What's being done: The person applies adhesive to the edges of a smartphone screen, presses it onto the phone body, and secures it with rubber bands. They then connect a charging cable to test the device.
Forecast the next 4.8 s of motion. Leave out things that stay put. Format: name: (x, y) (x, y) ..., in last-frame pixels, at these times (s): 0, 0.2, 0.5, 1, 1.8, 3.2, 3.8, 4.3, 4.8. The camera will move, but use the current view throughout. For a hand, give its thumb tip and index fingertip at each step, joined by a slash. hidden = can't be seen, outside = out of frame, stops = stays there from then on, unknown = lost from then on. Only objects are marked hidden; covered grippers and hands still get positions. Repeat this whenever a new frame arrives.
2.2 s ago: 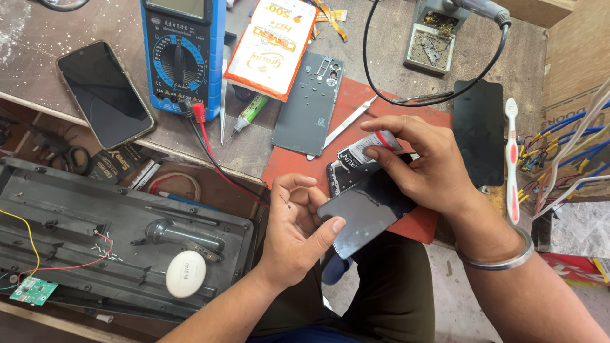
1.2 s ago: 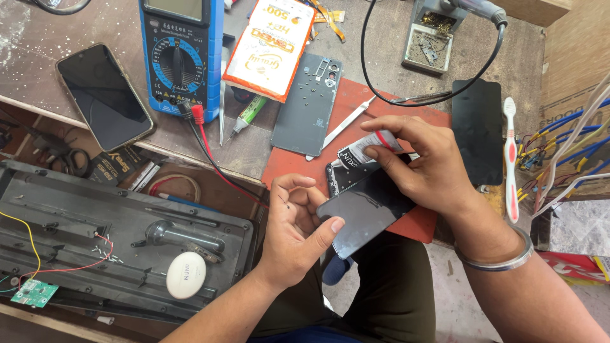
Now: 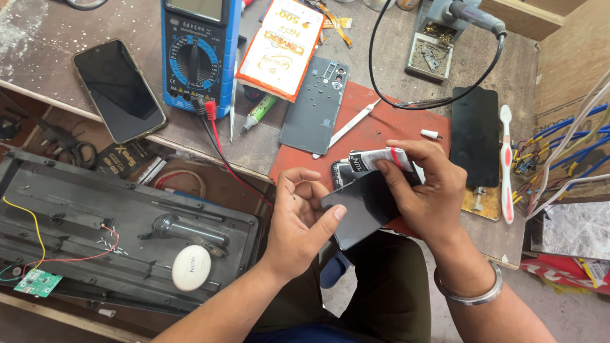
white and black adhesive tube: (377, 161) (375, 163) (375, 162) (378, 162) (382, 159) (391, 156) (397, 152) (401, 151) (403, 149)
right hand: (381, 160)/(393, 144) (378, 162)/(388, 146) (378, 162)/(388, 145) (379, 161)/(391, 146) (386, 159)/(397, 144) (395, 156)/(406, 139) (399, 154)/(412, 136) (401, 153)/(412, 131) (403, 150)/(412, 127)

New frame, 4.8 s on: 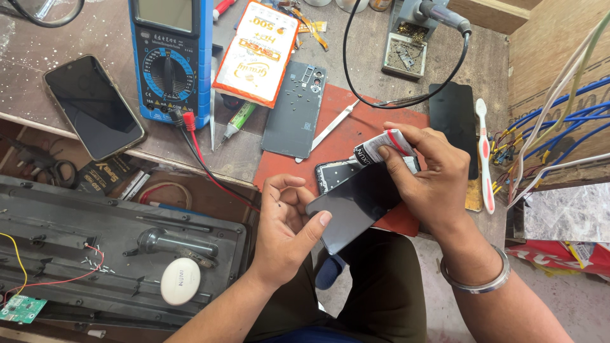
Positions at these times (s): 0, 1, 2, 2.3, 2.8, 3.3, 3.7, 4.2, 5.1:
black smartphone screen panel: (355, 206) (356, 204) (359, 202) (361, 206) (361, 206) (360, 207) (350, 202) (343, 198) (342, 197)
white and black adhesive tube: (382, 148) (385, 145) (396, 136) (390, 139) (391, 139) (393, 136) (409, 126) (402, 131) (397, 135)
left hand: (325, 218)/(303, 182) (324, 217)/(302, 181) (323, 209)/(310, 190) (326, 212)/(313, 191) (325, 212)/(310, 186) (324, 213)/(308, 187) (311, 189)/(294, 163) (301, 181)/(285, 143) (302, 182)/(285, 142)
right hand: (382, 148)/(389, 126) (384, 145)/(389, 120) (396, 139)/(402, 113) (391, 141)/(396, 114) (390, 141)/(396, 116) (395, 138)/(399, 112) (412, 127)/(414, 102) (404, 132)/(408, 107) (396, 137)/(402, 112)

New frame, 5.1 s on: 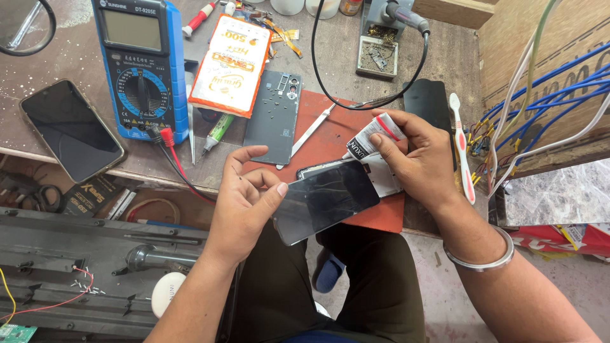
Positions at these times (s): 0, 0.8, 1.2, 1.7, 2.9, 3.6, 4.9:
white and black adhesive tube: (374, 136) (380, 135) (383, 135) (388, 133) (397, 130) (401, 130) (414, 125)
right hand: (372, 138)/(376, 114) (377, 136)/(382, 112) (380, 136)/(385, 112) (385, 134)/(389, 110) (395, 131)/(401, 109) (401, 128)/(405, 107) (413, 124)/(419, 103)

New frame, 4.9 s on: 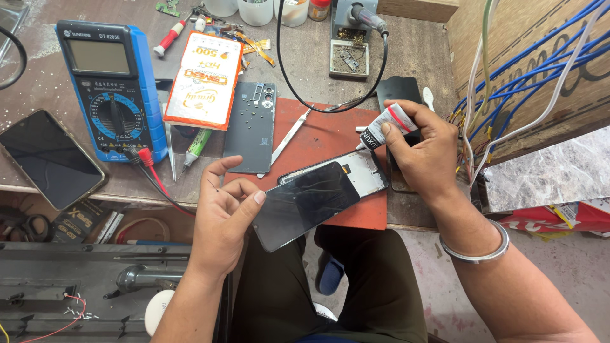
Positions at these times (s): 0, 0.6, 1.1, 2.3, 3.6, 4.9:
white and black adhesive tube: (386, 127) (392, 125) (397, 123) (389, 124) (416, 117) (405, 152)
right hand: (385, 125)/(389, 105) (391, 123)/(394, 104) (396, 121)/(400, 101) (388, 121)/(391, 102) (422, 115)/(441, 101) (406, 151)/(421, 136)

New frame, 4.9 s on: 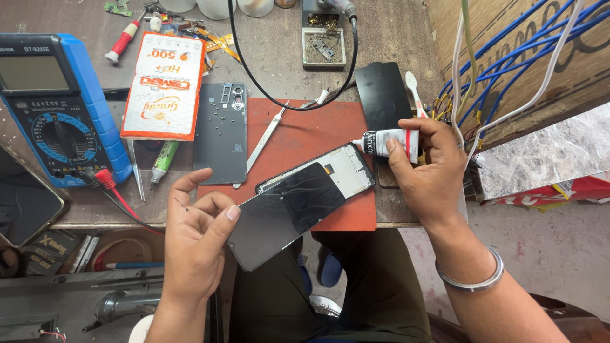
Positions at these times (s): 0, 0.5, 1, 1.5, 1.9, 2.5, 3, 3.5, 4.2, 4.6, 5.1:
black smartphone screen panel: (285, 214) (285, 214) (285, 214) (285, 213) (284, 214) (284, 212) (288, 205) (300, 194) (307, 187) stops
white and black adhesive tube: (390, 144) (389, 145) (381, 124) (371, 135) stops
left hand: (234, 212)/(209, 173) (233, 212)/(210, 174) (234, 212)/(210, 173) (235, 211)/(211, 172) (235, 212)/(210, 172) (236, 209)/(212, 170) (240, 194)/(213, 154) (264, 172)/(235, 127) (258, 166)/(233, 130) (272, 230)/(217, 166) (282, 240)/(225, 168)
right hand: (391, 142)/(406, 125) (390, 142)/(404, 124) (383, 126)/(397, 114) (353, 151)/(352, 142) (350, 151)/(352, 145) (456, 214)/(470, 203) (458, 205)/(472, 197) (413, 196)/(423, 169) (331, 211)/(303, 175) (329, 211)/(304, 180) (329, 212)/(307, 181)

